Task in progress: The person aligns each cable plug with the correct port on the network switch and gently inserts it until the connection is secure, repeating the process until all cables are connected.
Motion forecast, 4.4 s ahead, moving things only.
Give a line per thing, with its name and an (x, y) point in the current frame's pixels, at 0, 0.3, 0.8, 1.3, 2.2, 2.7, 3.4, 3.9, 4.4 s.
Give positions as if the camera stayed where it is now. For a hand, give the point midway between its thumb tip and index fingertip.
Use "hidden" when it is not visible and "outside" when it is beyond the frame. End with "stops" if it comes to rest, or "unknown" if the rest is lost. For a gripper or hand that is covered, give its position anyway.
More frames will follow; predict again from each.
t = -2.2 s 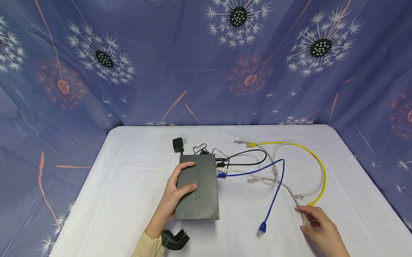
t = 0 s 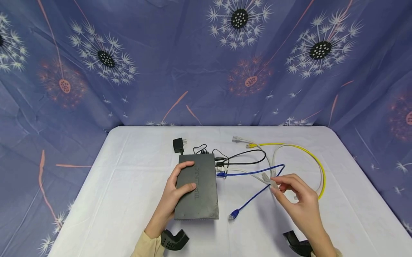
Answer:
right hand: (278, 186) (269, 184) (251, 185) (243, 185) (234, 185) (235, 183) (230, 182) stops

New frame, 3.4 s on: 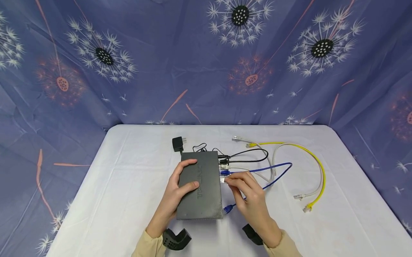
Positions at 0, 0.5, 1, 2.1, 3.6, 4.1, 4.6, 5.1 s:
right hand: (230, 182) (231, 181) (229, 182) (232, 184) (247, 179) (267, 178) (287, 178) (302, 182)

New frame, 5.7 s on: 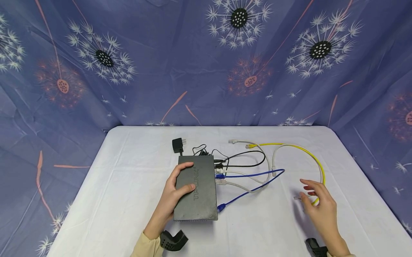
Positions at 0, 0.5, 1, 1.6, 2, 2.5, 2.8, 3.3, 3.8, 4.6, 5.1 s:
white ethernet cable: (303, 151) (303, 151) (303, 151) (302, 151) (302, 150) (303, 151) (304, 153) (302, 159) (302, 168) (313, 188) (297, 190)
right hand: (306, 188) (306, 190) (306, 193) (305, 197) (304, 198) (308, 192) (311, 188) (314, 183) (315, 178) (301, 176) (281, 175)

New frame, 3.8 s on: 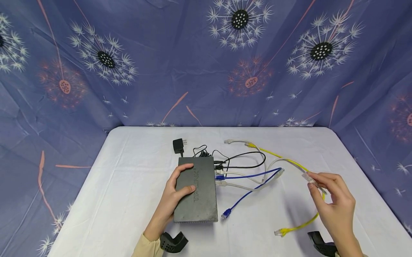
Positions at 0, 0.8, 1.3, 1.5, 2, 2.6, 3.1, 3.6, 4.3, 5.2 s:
white ethernet cable: (303, 169) (314, 188) (297, 190) (294, 189) (282, 187) (287, 191) (285, 193) (285, 194) (284, 196) (281, 198)
right hand: (315, 179) (302, 177) (282, 176) (275, 175) (261, 178) (244, 184) (234, 189) (233, 189) stops

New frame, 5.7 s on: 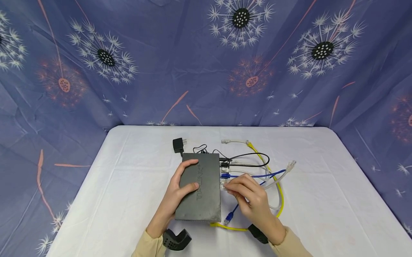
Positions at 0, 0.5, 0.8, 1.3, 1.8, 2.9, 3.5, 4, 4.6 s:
dark gray network switch: (200, 186) (199, 185) (199, 184) (197, 179) (195, 177) stops
left hand: (202, 172) (201, 171) (201, 170) (199, 166) (196, 164) (195, 165) unknown
right hand: (231, 189) (231, 186) (229, 185) (229, 182) (236, 185) (244, 207) (245, 221) (237, 228) (236, 231)

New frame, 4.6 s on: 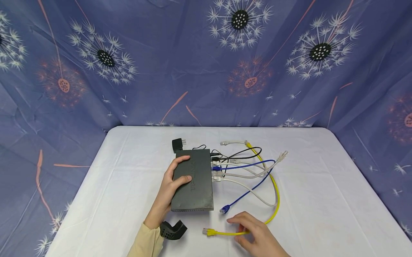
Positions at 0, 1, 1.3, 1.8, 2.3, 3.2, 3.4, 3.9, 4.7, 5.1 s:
dark gray network switch: (192, 180) (193, 180) (193, 180) (194, 182) (194, 183) (197, 185) stops
right hand: (235, 231) (241, 221) (243, 213) (246, 203) (246, 196) (240, 196) (240, 194) stops

